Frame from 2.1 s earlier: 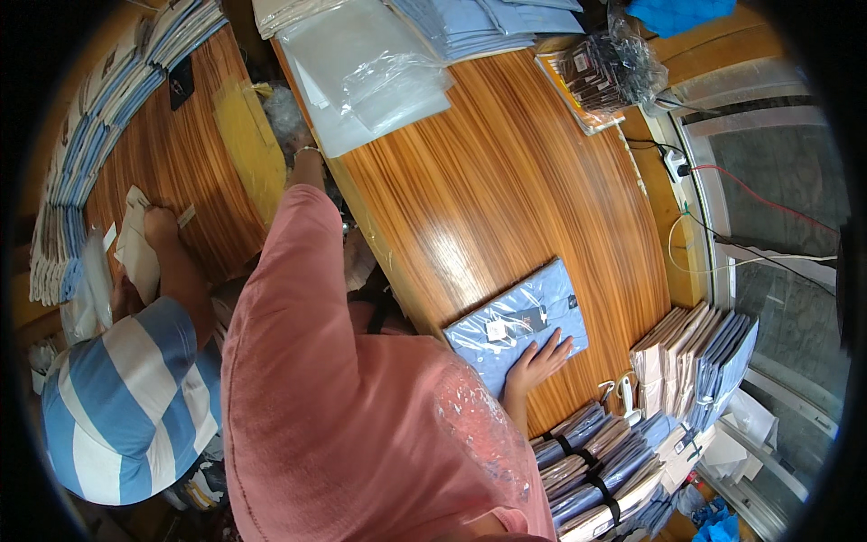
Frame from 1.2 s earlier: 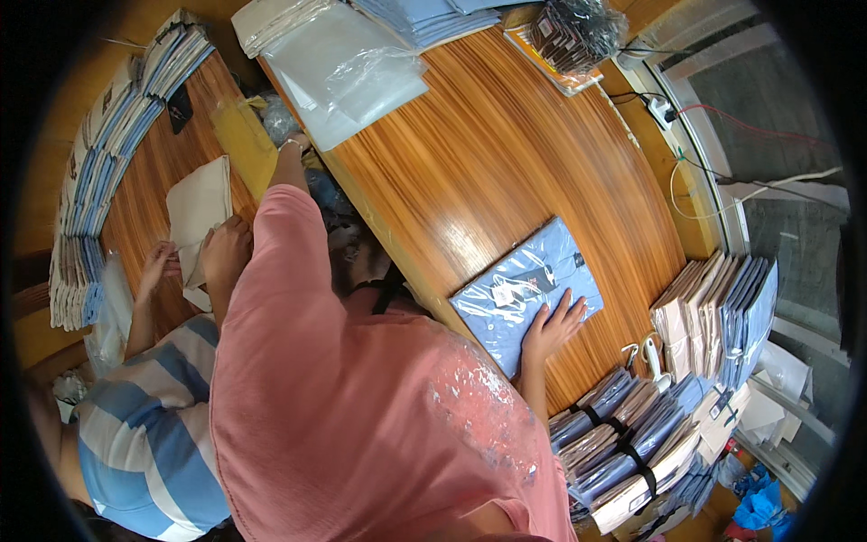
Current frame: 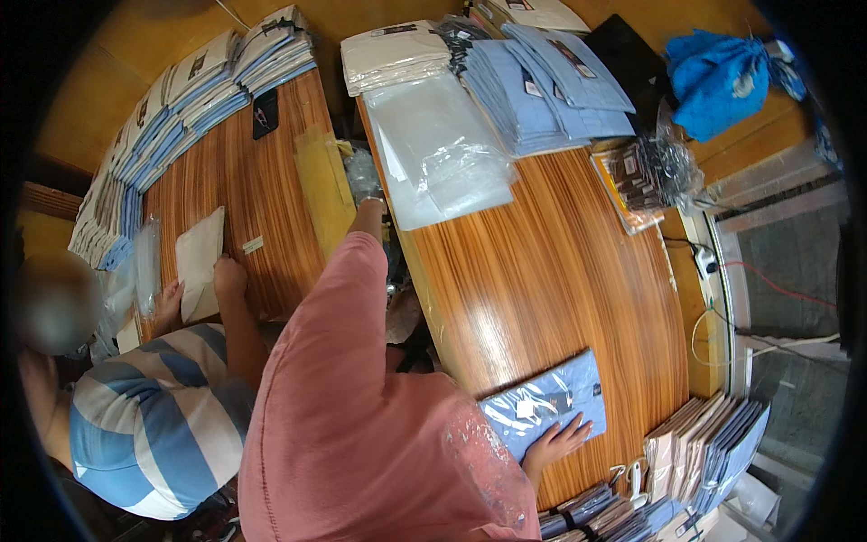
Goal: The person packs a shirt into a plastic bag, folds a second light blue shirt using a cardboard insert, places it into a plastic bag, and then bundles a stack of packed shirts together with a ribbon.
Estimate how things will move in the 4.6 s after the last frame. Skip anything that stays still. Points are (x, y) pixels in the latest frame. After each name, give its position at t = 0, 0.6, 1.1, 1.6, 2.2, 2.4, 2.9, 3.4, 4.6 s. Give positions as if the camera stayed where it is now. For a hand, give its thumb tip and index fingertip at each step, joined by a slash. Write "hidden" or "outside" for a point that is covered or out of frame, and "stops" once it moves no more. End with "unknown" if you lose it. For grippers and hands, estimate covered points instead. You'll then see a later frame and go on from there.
roll of black ribbon: hidden hidden hidden (372, 202) (376, 229) (497, 421) (504, 281) (507, 335) (507, 335)
length of black ribbon: hidden hidden hidden hidden hidden hidden (559, 382) (588, 415) (525, 327)
crumpled clear plastic bag: (360, 173) (350, 163) (359, 166) (351, 158) (364, 175) stops
left hand: (384, 211)/(376, 207) (390, 195)/(380, 193) (382, 208)/(371, 194) (363, 198)/(348, 183) (364, 177)/(377, 168) (538, 390)/(552, 375) (532, 234)/(536, 217) (559, 402)/(570, 391) (503, 285)/(494, 273)

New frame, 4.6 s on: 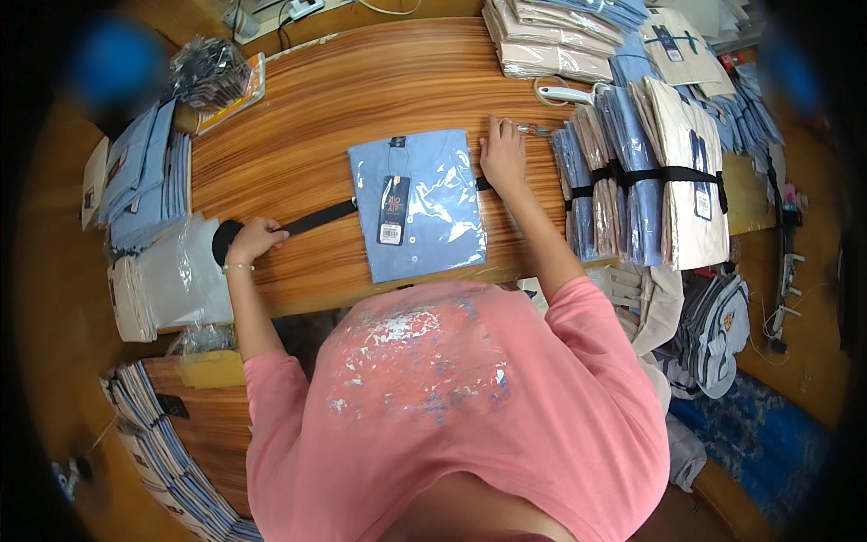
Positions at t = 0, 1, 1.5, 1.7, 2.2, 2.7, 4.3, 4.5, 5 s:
length of black ribbon: (339, 210) (490, 199) (488, 197) (486, 196) (487, 197) (488, 198) (423, 179) (413, 193) (425, 196)
small thread snips: (532, 130) (359, 228) (348, 223) (349, 222) (345, 221) (342, 219) hidden hidden hidden
left hand: (286, 234)/(279, 240) (299, 221)/(307, 200) (313, 223)/(324, 190) (316, 223)/(326, 189) (318, 225)/(330, 186) (320, 230)/(331, 184) (434, 205)/(431, 178) (433, 204)/(425, 180) (425, 197)/(417, 197)
right hand: (490, 134)/(502, 116) (345, 211)/(341, 222) (323, 209)/(330, 217) (323, 208)/(332, 217) (324, 208)/(332, 216) (326, 209)/(333, 217) (422, 206)/(416, 202) (420, 218)/(410, 211) (453, 193)/(449, 189)

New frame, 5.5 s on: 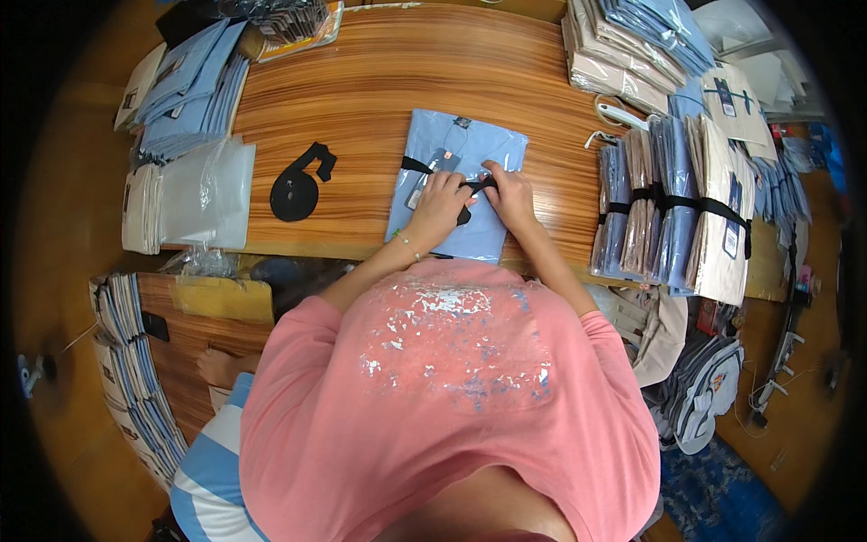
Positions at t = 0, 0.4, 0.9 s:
left hand: (474, 201)/(468, 193) (474, 198)/(470, 191) (494, 181)/(488, 182)
right hand: (486, 187)/(485, 177) (492, 189)/(494, 183) (508, 180)/(517, 179)

